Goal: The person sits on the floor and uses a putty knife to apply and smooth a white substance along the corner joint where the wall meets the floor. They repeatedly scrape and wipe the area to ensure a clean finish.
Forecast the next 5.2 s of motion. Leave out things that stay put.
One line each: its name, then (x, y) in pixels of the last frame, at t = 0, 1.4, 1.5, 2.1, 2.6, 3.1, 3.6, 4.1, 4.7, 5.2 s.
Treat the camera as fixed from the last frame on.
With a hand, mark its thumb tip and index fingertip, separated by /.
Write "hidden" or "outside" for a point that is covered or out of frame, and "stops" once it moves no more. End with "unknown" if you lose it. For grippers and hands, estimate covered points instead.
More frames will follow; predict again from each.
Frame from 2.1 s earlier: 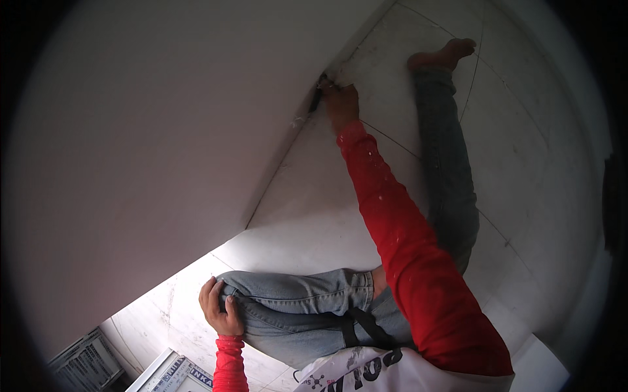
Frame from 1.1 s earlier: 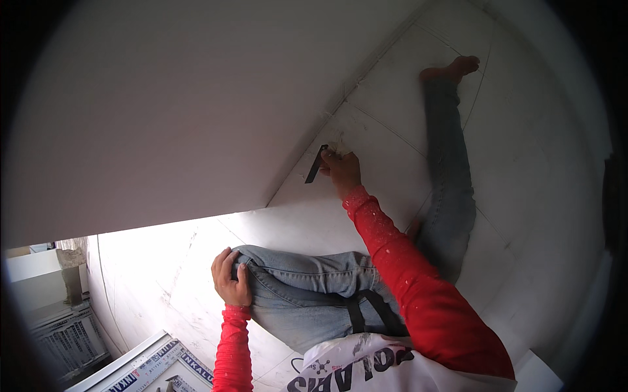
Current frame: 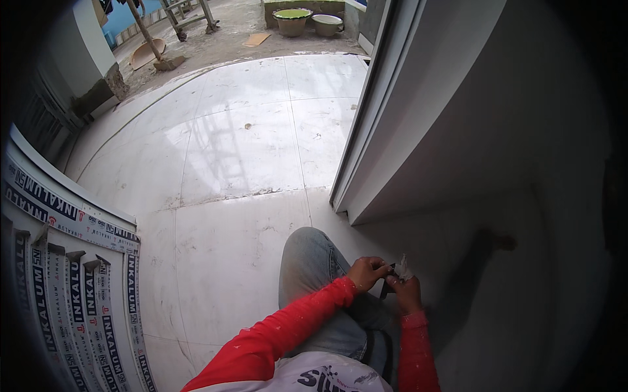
black scraper blade: (387, 282) (408, 262) (403, 269) (384, 280) (367, 303) (374, 267) (423, 214) (427, 205) (433, 203) (423, 205)
left hand: (388, 267)/(385, 269) (216, 271)/(207, 254) (217, 276)/(209, 258) (219, 280)/(211, 260) (212, 276)/(205, 257) (272, 240)/(284, 230) (278, 252)/(288, 248) stops
right hand: (389, 276)/(389, 270) (412, 253)/(410, 249) (411, 257)/(410, 255) (394, 261)/(395, 265) (378, 289)/(377, 291) (385, 262)/(384, 259) (431, 211)/(429, 211) (439, 201)/(432, 203) (440, 199)/(429, 208) (432, 202)/(427, 207)

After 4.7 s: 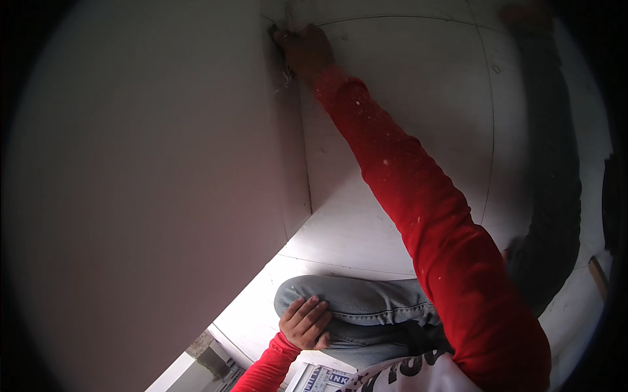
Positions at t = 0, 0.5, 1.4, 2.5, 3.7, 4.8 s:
black scraper blade: (279, 46) (281, 73) (277, 99) (284, 104) (276, 81) (283, 140)
right hand: (268, 37)/(290, 50) (270, 58)/(286, 59) (278, 82)/(282, 78) (274, 93)/(285, 87) (271, 80)/(291, 86) (275, 135)/(280, 119)

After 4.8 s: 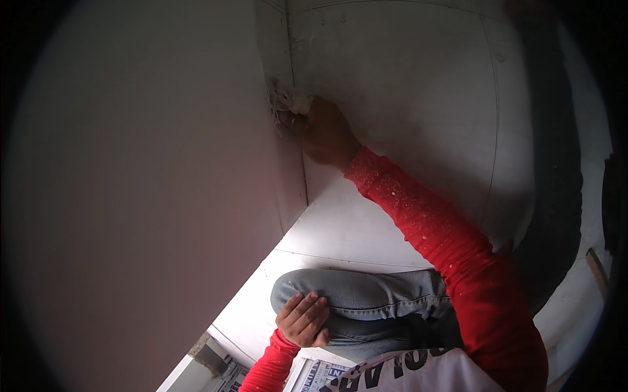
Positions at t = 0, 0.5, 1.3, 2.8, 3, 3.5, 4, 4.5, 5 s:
black scraper blade: (280, 122) (269, 101) (266, 33) (282, 150) (289, 49) (285, 57) (270, 68) (275, 100) (274, 68)
right hand: (271, 116)/(276, 99) (266, 95)/(277, 89) (272, 34)/(281, 27) (283, 134)/(282, 120) (286, 49)/(293, 48) (273, 53)/(296, 63) (260, 51)/(275, 53) (276, 91)/(283, 90) (275, 67)/(281, 66)

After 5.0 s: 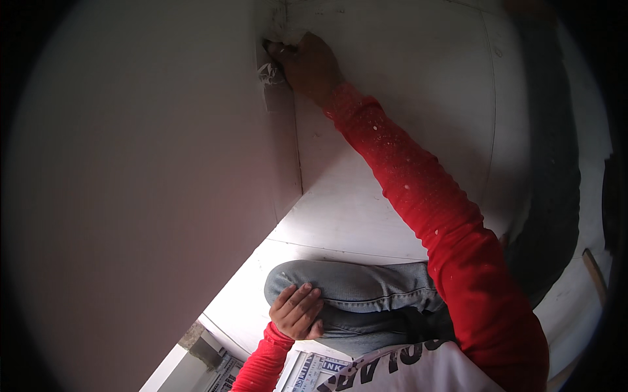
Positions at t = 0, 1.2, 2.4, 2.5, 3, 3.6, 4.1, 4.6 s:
black scraper blade: (274, 58) (281, 149) (445, 170) (454, 168) (464, 171) (458, 160) (442, 167) (435, 167)
left hand: (319, 318)/(319, 302) (320, 316)/(319, 301) (251, 109)/(243, 111) (265, 112)/(259, 114) (270, 133)/(265, 133) (314, 117)/(298, 93) (337, 91)/(321, 98) (441, 187)/(437, 189)
right hand: (275, 57)/(281, 57) (278, 140)/(279, 130) (447, 146)/(442, 139) (458, 144)/(452, 135) (467, 145)/(468, 148) (460, 141)/(461, 140) (443, 147)/(440, 141) (442, 165)/(437, 150)

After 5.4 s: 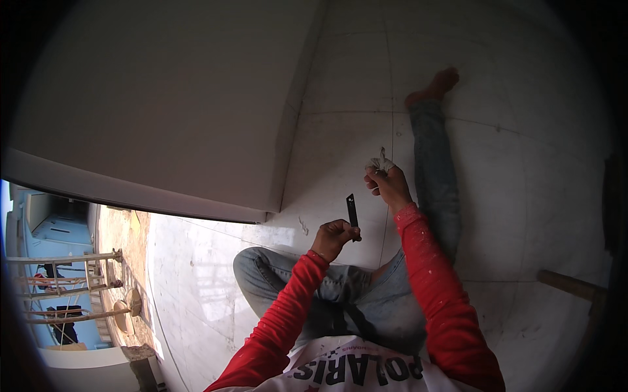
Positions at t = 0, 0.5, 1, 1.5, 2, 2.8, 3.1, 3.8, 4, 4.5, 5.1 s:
black scraper blade: (352, 214) (348, 207) (348, 208) (345, 203) (358, 199) (289, 154) (282, 166) (289, 158) (277, 176) (278, 182) (283, 170)
left hand: (357, 230)/(355, 234) (351, 223)/(351, 228) (352, 223)/(350, 229) (350, 218)/(348, 223) (346, 238)/(328, 223) (264, 255)/(263, 252) stops
right hand: (362, 174)/(366, 173) (353, 186)/(353, 180) (352, 194)/(352, 190) (346, 198)/(347, 194) (355, 189)/(357, 185) (286, 147)/(290, 152) (281, 156)/(282, 154) (290, 152)/(293, 158) (279, 162)/(279, 164) (276, 166)/(277, 167) (282, 163)/(285, 159)

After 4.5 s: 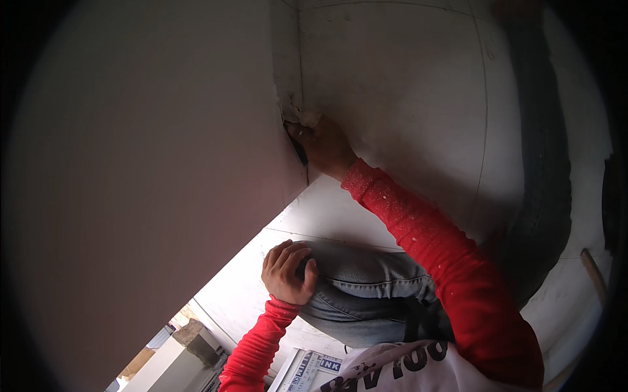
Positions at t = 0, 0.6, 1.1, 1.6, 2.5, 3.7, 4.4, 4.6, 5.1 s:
black scraper blade: (295, 142) (297, 118) (297, 94) (292, 84) (296, 136) (294, 99) (288, 153) (293, 158) (295, 170)
right hand: (285, 118)/(285, 115) (293, 108)/(294, 97) (292, 84)/(300, 85) (294, 74)/(297, 76) (285, 108)/(286, 98) (293, 94)/(297, 89) (289, 149)/(290, 139) (294, 141)/(292, 133) (287, 153)/(286, 137)

